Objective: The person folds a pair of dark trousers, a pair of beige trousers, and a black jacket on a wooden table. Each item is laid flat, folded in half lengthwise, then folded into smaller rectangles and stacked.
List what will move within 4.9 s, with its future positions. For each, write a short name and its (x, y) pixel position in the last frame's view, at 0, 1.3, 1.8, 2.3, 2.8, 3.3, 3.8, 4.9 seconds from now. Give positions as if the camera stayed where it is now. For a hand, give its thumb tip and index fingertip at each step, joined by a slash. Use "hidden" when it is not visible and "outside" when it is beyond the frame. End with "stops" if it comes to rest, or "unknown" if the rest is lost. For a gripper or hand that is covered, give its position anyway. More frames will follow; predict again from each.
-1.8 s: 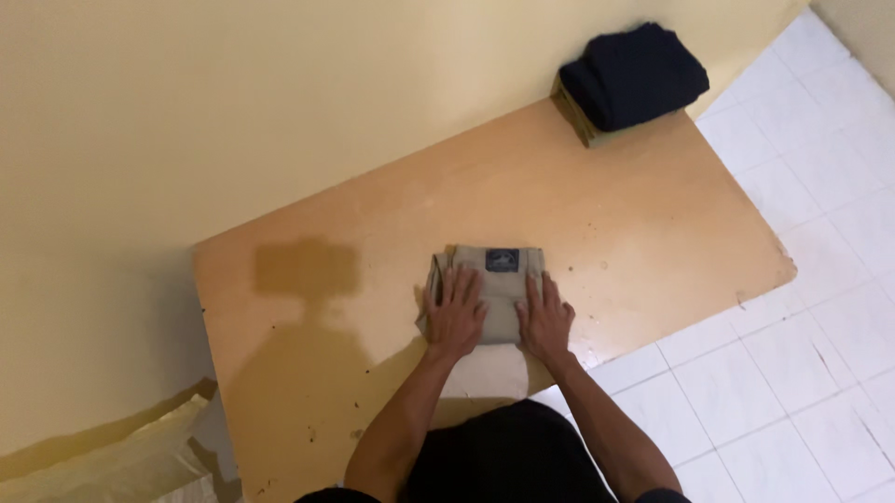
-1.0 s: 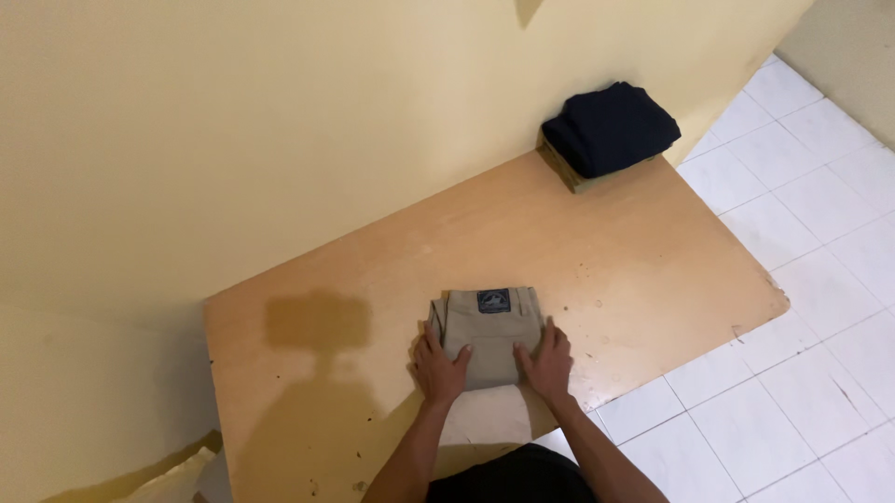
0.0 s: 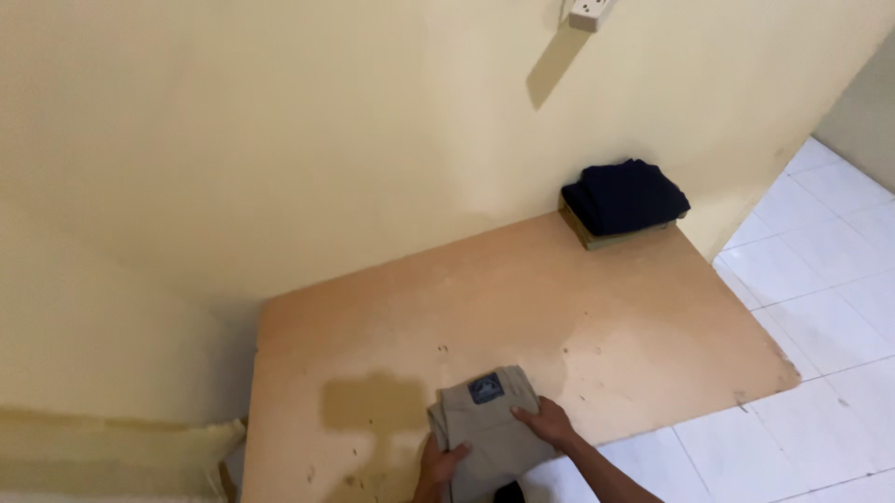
folded beige trousers: (492, 430) (650, 265) (642, 179) (635, 177) stops
left hand: (472, 440)/(452, 422) (602, 285)/(582, 280) (603, 203)/(582, 197) (598, 202)/(576, 182) (606, 270)/(573, 261) (632, 429)/(605, 401) outside outside
right hand: (513, 409)/(525, 405) (674, 272)/(668, 246) (665, 190)/(666, 172) (655, 193)/(658, 177) (661, 273)/(665, 246) (683, 386)/(675, 357) (699, 480)/(694, 446) outside

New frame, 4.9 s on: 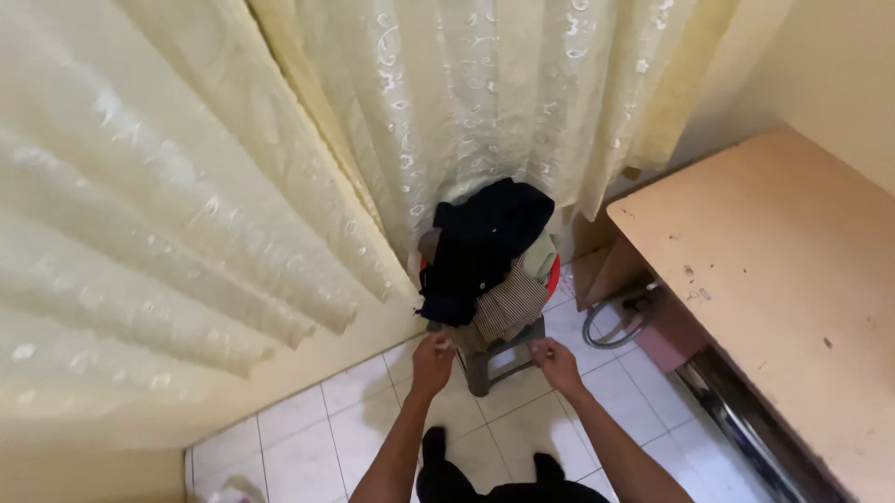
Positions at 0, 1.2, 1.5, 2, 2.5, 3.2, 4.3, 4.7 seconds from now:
black overalls with metal buttons: (482, 245) (483, 286) (489, 311) (556, 379) (695, 407) (827, 290) outside outside
left hand: (456, 345)/(447, 332) (457, 364)/(465, 361) (450, 280)/(479, 297) (535, 377)/(558, 364) (628, 387)/(662, 378) (792, 248)/(862, 227) (805, 340)/(858, 329) (826, 312)/(873, 352)
right hand: (530, 344)/(531, 340) (522, 310)/(520, 302) (520, 372)/(526, 339) (544, 441)/(545, 408) (730, 449)/(738, 407) outside outside outside

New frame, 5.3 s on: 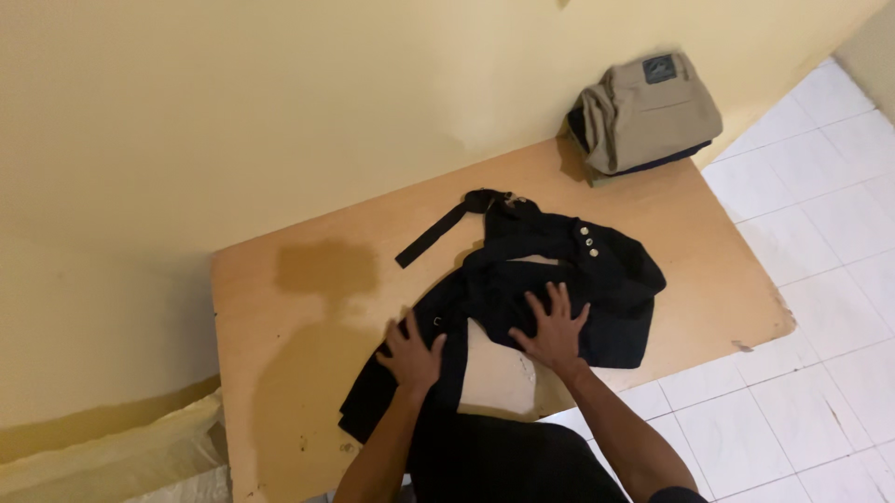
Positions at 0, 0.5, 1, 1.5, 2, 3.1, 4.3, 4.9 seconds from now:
black overalls with metal buttons: (520, 291) (503, 304) (506, 312) (474, 321) (488, 326) (510, 332) (515, 326) (499, 315)
left hand: (445, 337)/(410, 309) (339, 277)/(336, 264) (336, 342)/(343, 323) (385, 340)/(381, 321) (471, 289)/(451, 275) (547, 297)/(533, 249) (405, 328)/(397, 302) (471, 275)/(471, 259)
right hand: (520, 330)/(536, 294) (530, 338)/(526, 328) (492, 371)/(497, 346) (458, 375)/(466, 359) (588, 327)/(597, 329) (588, 230)/(575, 229) (599, 285)/(594, 270) (574, 323)/(570, 291)

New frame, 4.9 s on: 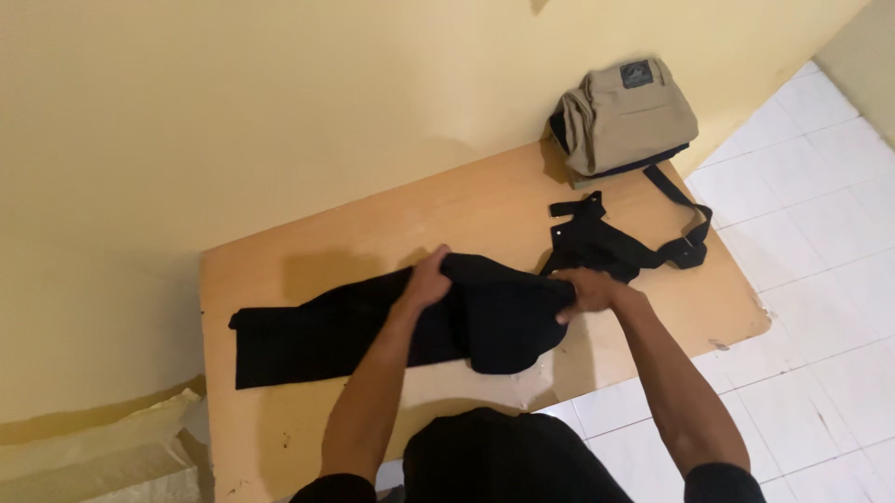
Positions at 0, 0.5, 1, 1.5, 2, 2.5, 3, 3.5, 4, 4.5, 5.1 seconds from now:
black overalls with metal buttons: (482, 310) (501, 275) (507, 268) (505, 274) (484, 281) (492, 280) (499, 279) (524, 287) (501, 278) (476, 253) (481, 290)
left hand: (454, 272)/(453, 257) (428, 259)/(427, 226) (394, 347)/(351, 325) (346, 352)/(319, 331) (300, 325)/(289, 305) (312, 304)/(308, 295) (475, 348)/(477, 308) (405, 348)/(416, 333) (292, 303)/(288, 281) (407, 283)/(391, 257) (416, 380)/(412, 378)
right hand: (555, 316)/(551, 285) (617, 233)/(630, 227) (560, 305)/(577, 265) (502, 311)/(509, 285) (479, 309)/(486, 303) (540, 299)/(550, 309) (515, 306)/(514, 305) (658, 272)/(646, 255) (633, 188)/(625, 189) (525, 284)/(528, 253) (524, 370)/(524, 360)

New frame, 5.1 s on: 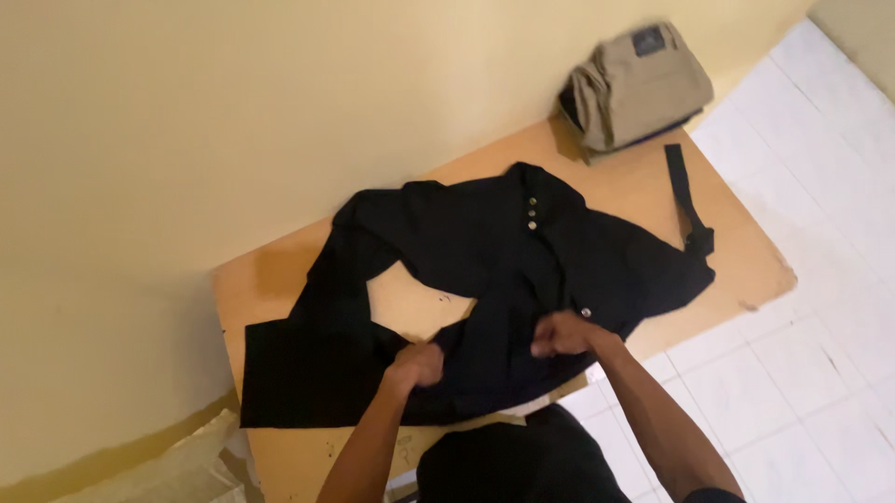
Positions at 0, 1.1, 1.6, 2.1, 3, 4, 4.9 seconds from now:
black overalls with metal buttons: (496, 272) (531, 259) (529, 265) (548, 260) (544, 257) (541, 263) (520, 273)
left hand: (436, 368)/(431, 366) (564, 343)/(544, 306) (564, 348)/(544, 307) (601, 344)/(589, 310) (602, 361)/(600, 340) (445, 343)/(441, 332) (228, 266)/(225, 267)
right hand: (545, 351)/(543, 340) (628, 314)/(631, 272) (662, 277)/(656, 254) (742, 199)/(795, 218) (730, 243)/(756, 223) (511, 398)/(498, 359) (446, 360)/(455, 347)

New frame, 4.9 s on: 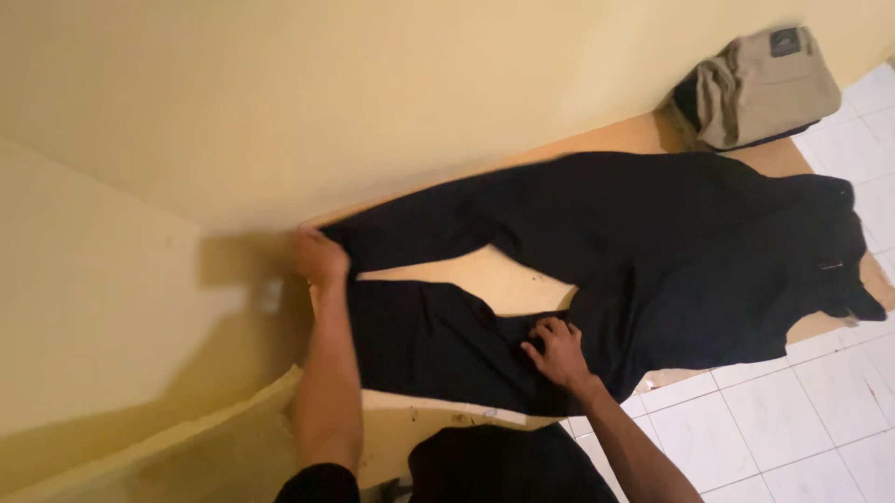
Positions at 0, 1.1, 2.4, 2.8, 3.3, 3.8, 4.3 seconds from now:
black overalls with metal buttons: (615, 265) (607, 270) (633, 287) (627, 288) (637, 299) (616, 255) (600, 220)
left hand: (320, 230)/(314, 231) (512, 372)/(503, 331) (555, 401)/(555, 388) (512, 394)/(512, 401) (476, 374)/(473, 373) (443, 283)/(432, 285) (472, 204)/(447, 195)
right hand: (524, 346)/(533, 334) (698, 358)/(725, 369) (796, 359)/(783, 349) (732, 358)/(740, 351) (741, 363)/(755, 352) (764, 267)/(770, 282) (704, 182)/(719, 168)

